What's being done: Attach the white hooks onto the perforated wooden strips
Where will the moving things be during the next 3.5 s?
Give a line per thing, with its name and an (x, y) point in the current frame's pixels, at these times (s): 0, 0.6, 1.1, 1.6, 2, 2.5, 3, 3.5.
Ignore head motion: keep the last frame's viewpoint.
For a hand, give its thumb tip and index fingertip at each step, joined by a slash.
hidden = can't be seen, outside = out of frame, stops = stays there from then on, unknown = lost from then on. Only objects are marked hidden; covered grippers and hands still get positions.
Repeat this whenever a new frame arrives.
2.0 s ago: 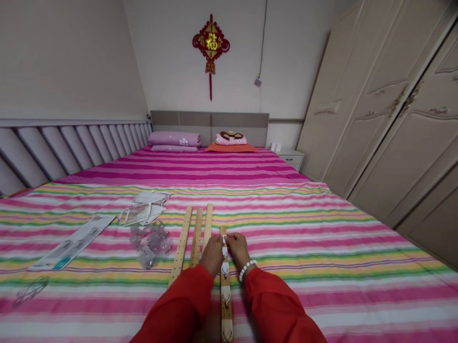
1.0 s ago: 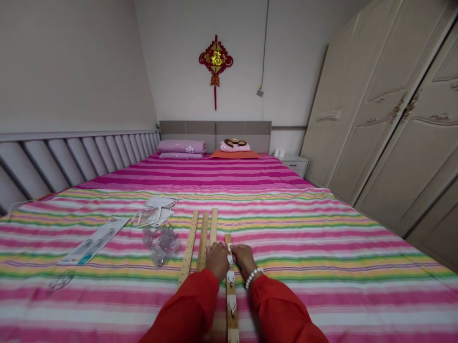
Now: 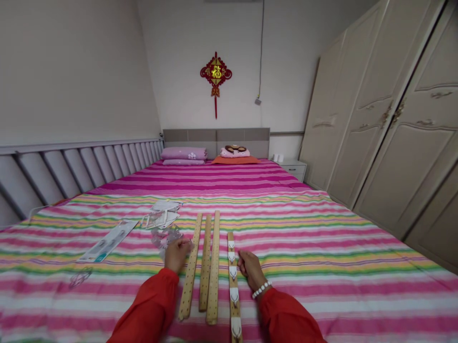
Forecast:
clear adhesive hook: (188, 243) (214, 248) (229, 251) (233, 250) (231, 238) stops
left hand: (192, 242)/(191, 244) (213, 245)/(212, 244) (229, 250)/(227, 243) (231, 248)/(229, 245) (233, 238)/(230, 238) (227, 236)/(229, 234) stops
right hand: (239, 248)/(241, 259) (239, 246)/(237, 253) (232, 250)/(233, 249) (235, 247)/(237, 240) (235, 236)/(236, 235) (234, 233)/(233, 232) stops

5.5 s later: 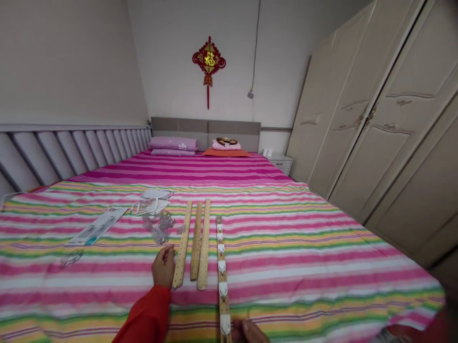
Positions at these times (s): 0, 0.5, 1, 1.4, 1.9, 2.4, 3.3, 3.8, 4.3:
wooden strip with white hooks: hidden hidden (268, 248) (290, 238) (288, 239) stops
perforated wooden strip: (205, 241) (205, 241) (205, 241) (205, 241) (205, 241) (205, 241) (218, 248) (226, 252) (226, 252)
white adhesive hook: hidden hidden (255, 209) (276, 207) (274, 208) stops
clear adhesive hook: hidden hidden (252, 203) (274, 202) stops
left hand: (173, 250)/(173, 247) (174, 252)/(174, 249) (174, 252)/(173, 249) (174, 252)/(173, 250) (174, 253)/(173, 251) (174, 252)/(174, 251) (177, 246)/(177, 246) (187, 228)/(184, 229) (184, 229)/(186, 231)

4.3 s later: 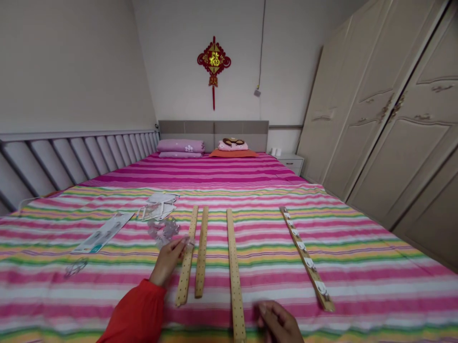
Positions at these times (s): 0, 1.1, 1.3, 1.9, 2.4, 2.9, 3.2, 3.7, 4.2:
clear adhesive hook: (190, 244) (238, 310) (239, 312) (239, 319) stops
left hand: (188, 239)/(190, 240) (236, 290)/(233, 296) (235, 294)/(233, 300) (234, 299)/(232, 304) (235, 300)/(229, 302) (239, 296)/(234, 305) (246, 303)/(235, 302) (245, 300)/(231, 302) (244, 293)/(232, 304)
right hand: (261, 304)/(257, 310) (242, 314)/(248, 327) (244, 318)/(251, 331) (243, 319)/(252, 335) (241, 318)/(241, 333) (241, 318)/(244, 333) (242, 320)/(244, 334) (233, 322)/(241, 329) (241, 328)/(243, 334)

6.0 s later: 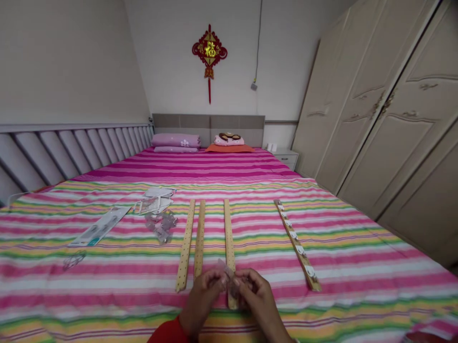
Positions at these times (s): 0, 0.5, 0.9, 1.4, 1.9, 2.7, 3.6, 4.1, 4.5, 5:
clear adhesive hook: (228, 273) (237, 265) (233, 261) (232, 262) (231, 263) stops
clear adhesive hook: hidden hidden hidden hidden hidden hidden hidden (154, 237) (170, 246) (223, 262)
left hand: (229, 278)/(226, 283) (232, 261)/(229, 260) (233, 262)/(228, 261) (231, 263)/(228, 263) (228, 265)/(227, 262) (228, 268)/(234, 258) (166, 238)/(168, 233) (157, 236)/(158, 236) (173, 244)/(170, 245) (221, 259)/(219, 260)
right hand: (236, 280)/(236, 278) (240, 265)/(241, 267) (237, 261)/(237, 263) (235, 264)/(237, 265) (233, 264)/(236, 266) (235, 270)/(228, 256) (241, 265)/(240, 257) (241, 265)/(239, 261) (242, 265)/(239, 262) (229, 271)/(230, 261)

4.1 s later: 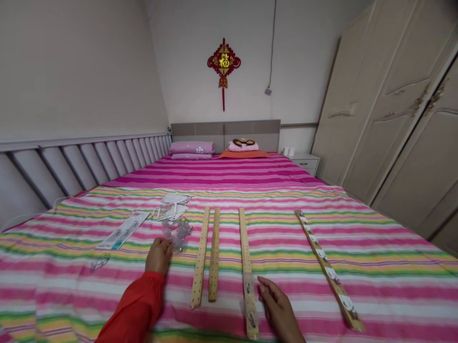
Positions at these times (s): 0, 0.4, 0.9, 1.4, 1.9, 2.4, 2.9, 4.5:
clear adhesive hook: (170, 245) (186, 256) (241, 281) (248, 286) (250, 289) (251, 284) (248, 261) (246, 262)
left hand: (173, 244)/(174, 244) (188, 255)/(185, 255) (239, 278)/(236, 278) (247, 290)/(243, 291) (249, 292)/(246, 294) (249, 282)/(246, 281) (248, 261)/(244, 260) (247, 263)/(243, 255)
right hand: (261, 285)/(257, 278) (262, 285)/(257, 280) (248, 293)/(248, 280) (254, 287)/(253, 277) (255, 288)/(254, 283) (258, 274)/(256, 278) (251, 258)/(252, 256) (250, 262)/(249, 252)

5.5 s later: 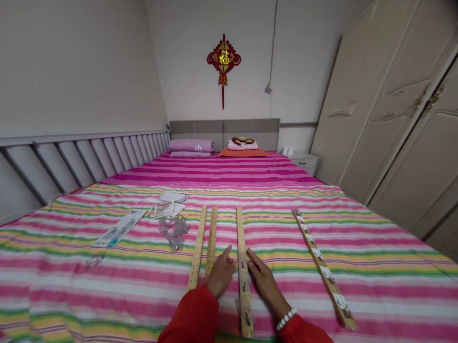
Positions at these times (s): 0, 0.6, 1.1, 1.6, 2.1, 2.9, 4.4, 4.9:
clear adhesive hook: hidden (174, 246) (181, 250) (222, 251) (242, 262) (243, 267) (242, 244) (241, 246)
left hand: (232, 257)/(232, 246) (180, 245)/(177, 252) (181, 252)/(181, 251) (223, 257)/(220, 261) (239, 270)/(245, 275) (241, 259)/(243, 258) (241, 243)/(239, 244) (239, 244)/(237, 243)
right hand: (248, 260)/(246, 248) (250, 259)/(248, 251) (251, 259)/(249, 252) (257, 255)/(253, 260) (248, 263)/(246, 257) (247, 267)/(246, 250) (245, 243)/(243, 241) (244, 243)/(243, 241)

